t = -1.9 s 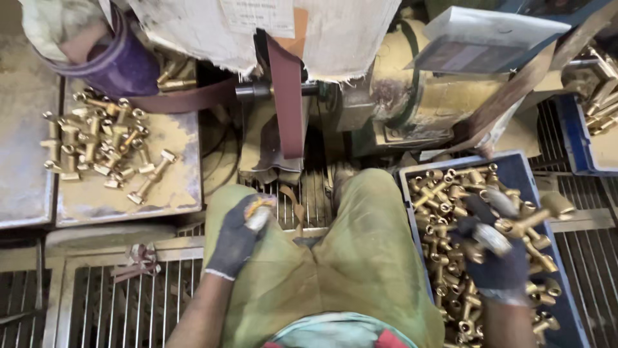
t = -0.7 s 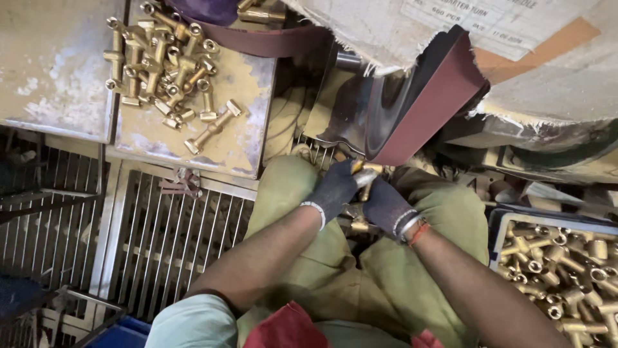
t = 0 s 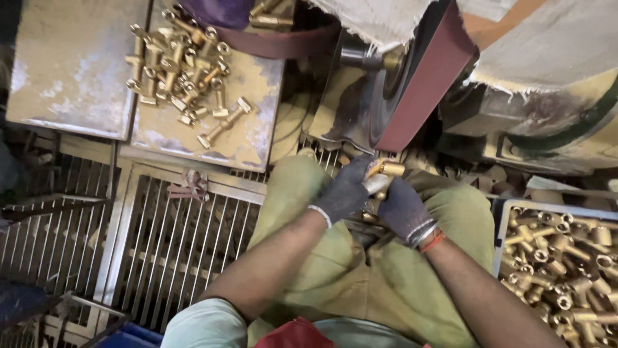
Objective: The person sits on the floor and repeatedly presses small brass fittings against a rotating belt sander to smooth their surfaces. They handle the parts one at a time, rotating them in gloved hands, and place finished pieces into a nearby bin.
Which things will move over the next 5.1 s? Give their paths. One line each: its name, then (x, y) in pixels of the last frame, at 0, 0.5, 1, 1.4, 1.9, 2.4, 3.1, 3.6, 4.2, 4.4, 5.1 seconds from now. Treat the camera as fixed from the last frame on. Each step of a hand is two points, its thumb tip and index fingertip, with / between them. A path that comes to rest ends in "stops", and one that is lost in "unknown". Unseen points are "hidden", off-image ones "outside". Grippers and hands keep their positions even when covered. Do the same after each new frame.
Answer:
brass fitting with T-shaped ends: (382, 191) (376, 193) (377, 187) (380, 185) (374, 184) (387, 185) (366, 182) (392, 210) (391, 198) (374, 187) (378, 179)
left hand: (386, 177)/(387, 165) (376, 171)/(378, 169) (377, 159)/(383, 161) (376, 164)/(377, 155) (373, 162)/(378, 167) (379, 174)/(377, 160) (362, 159)/(368, 161) (382, 201)/(385, 170) (395, 196)/(399, 168) (373, 168)/(376, 164) (370, 158)/(376, 156)
right hand: (369, 203)/(373, 185) (365, 198)/(365, 182) (366, 188)/(361, 177) (373, 190)/(370, 176) (366, 188)/(360, 179) (383, 198)/(380, 189) (356, 190)/(352, 177) (375, 235)/(371, 214) (380, 205)/(378, 183) (360, 208)/(361, 181) (370, 195)/(369, 189)

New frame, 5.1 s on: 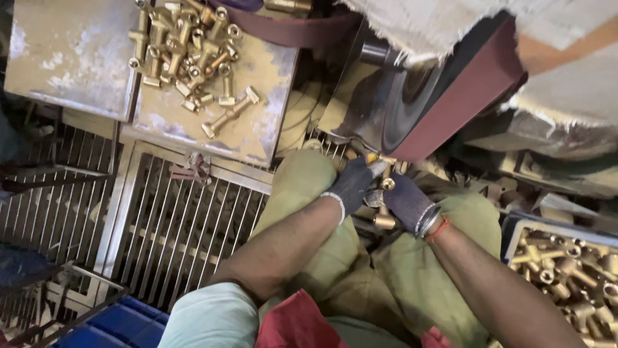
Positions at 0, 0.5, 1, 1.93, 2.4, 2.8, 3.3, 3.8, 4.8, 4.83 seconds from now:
brass fitting with T-shaped ends: (387, 189) (388, 196) (393, 187) (399, 198) (410, 294) (466, 224) (423, 170) (419, 179) (436, 177) (434, 176)
left hand: (380, 166)/(387, 165) (387, 182)/(387, 171) (391, 171)/(394, 171) (395, 172)/(399, 172) (392, 292)/(419, 258) (406, 236)/(406, 199) (394, 178)/(394, 182) (391, 177)/(390, 178) (400, 193)/(398, 192) (399, 191)/(396, 190)
right hand: (378, 204)/(377, 197) (373, 204)/(376, 185) (382, 197)/(373, 189) (386, 208)/(383, 198) (412, 312)/(403, 278) (476, 225)/(435, 212) (428, 154)/(415, 161) (429, 162)/(411, 170) (441, 160)/(427, 170) (437, 158)/(426, 168)

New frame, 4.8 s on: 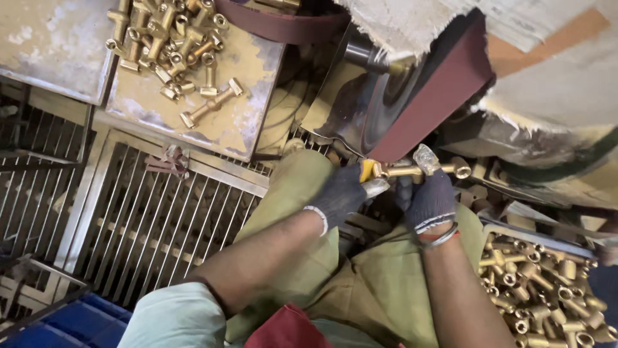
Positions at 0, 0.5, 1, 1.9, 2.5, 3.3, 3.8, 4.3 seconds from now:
brass fitting with T-shaped ends: (418, 170) (411, 165) (422, 184) (390, 198) (363, 193) stops
left hand: (383, 184)/(381, 183) (380, 172)/(380, 171) (385, 185)/(390, 176) (386, 206)/(387, 181) (374, 173)/(376, 168) (370, 168)/(373, 169) (367, 160)/(373, 165) (366, 176)/(365, 165)
right hand: (423, 153)/(411, 162) (414, 150)/(403, 156) (431, 173)/(418, 174) (378, 210)/(376, 196) (357, 197)/(353, 183) (349, 202)/(344, 185) (351, 189)/(349, 181) (355, 203)/(351, 189)

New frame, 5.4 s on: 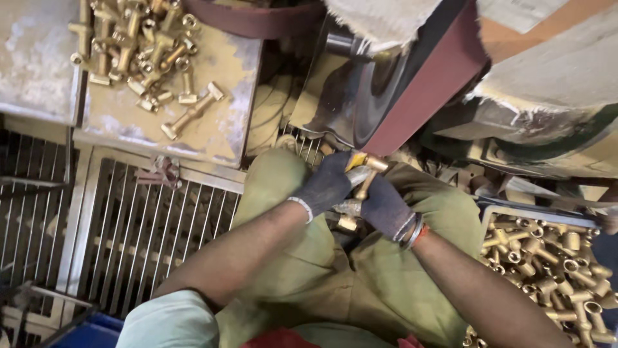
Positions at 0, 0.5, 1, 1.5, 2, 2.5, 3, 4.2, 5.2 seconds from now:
brass fitting with T-shaped ends: (362, 192) (365, 181) (365, 185) (373, 198) (390, 227) (365, 190) (369, 180) (367, 194) (361, 198)
left hand: (368, 169)/(378, 163) (368, 159)/(372, 164) (364, 163)/(366, 154) (367, 174)/(374, 170) (404, 250)/(395, 207) (368, 164)/(371, 159) (369, 158)/(373, 160) (362, 173)/(367, 161) (361, 171)/(368, 170)
right hand: (338, 206)/(340, 181) (357, 181)/(351, 171) (345, 203)/(347, 180) (362, 222)/(349, 191) (370, 244)/(366, 219) (352, 204)/(353, 189) (359, 188)/(351, 182) (358, 206)/(354, 189) (349, 206)/(347, 188)

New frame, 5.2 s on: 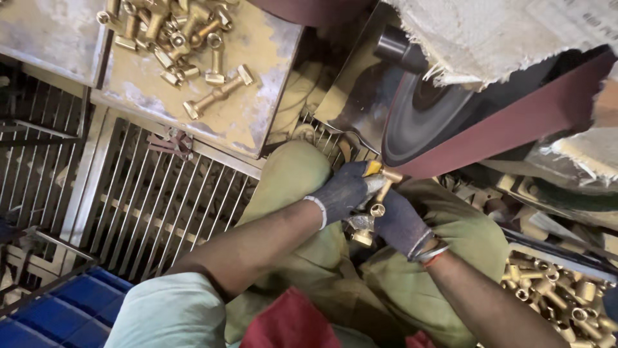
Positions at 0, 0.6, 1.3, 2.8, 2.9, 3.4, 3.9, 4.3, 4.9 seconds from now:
brass fitting with T-shaped ends: (379, 206) (402, 276) (448, 195) (482, 265) (465, 223) (440, 172) (435, 177) (470, 298) (265, 75)
left hand: (383, 179)/(391, 178) (380, 294)/(415, 248) (404, 208)/(410, 190) (406, 254)/(412, 236) (405, 219)/(412, 218) (404, 177)/(404, 179) (404, 173)/(402, 175) (396, 296)/(419, 243) (242, 105)/(240, 109)
right hand: (364, 212)/(365, 193) (392, 282)/(396, 266) (461, 180)/(439, 186) (493, 272)/(463, 222) (469, 229)/(442, 216) (444, 158)/(430, 167) (440, 159)/(429, 164) (457, 286)/(449, 263) (441, 233)/(454, 207)

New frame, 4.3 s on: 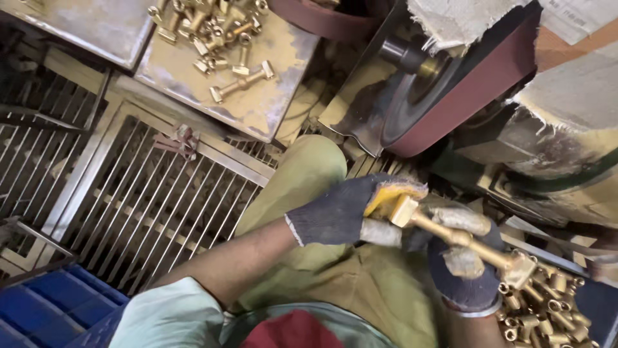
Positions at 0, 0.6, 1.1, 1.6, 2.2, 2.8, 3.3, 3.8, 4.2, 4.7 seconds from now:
brass fitting with T-shaped ends: (460, 239) (277, 73) outside stops
brass fitting with T-shaped ends: hidden hidden hidden hidden (563, 332) (415, 191) (377, 167) (380, 163) (378, 169) (377, 167)
left hand: (396, 237)/(417, 190) (256, 93)/(253, 98) (280, 129)/(278, 113) (276, 138)/(275, 123) (368, 176)/(380, 165) (416, 197)/(425, 165) (380, 148)/(385, 145) (379, 142)/(382, 147) (382, 145)/(387, 143) (379, 147)/(384, 144)
right hand: (449, 228)/(442, 213) (431, 214)/(442, 192) (452, 225)/(459, 210) (510, 271)/(517, 259) (560, 314)/(573, 306) (390, 202)/(395, 182) (361, 171)/(359, 158) (369, 155)/(363, 147) (362, 170)/(365, 156) (362, 172)/(364, 157)

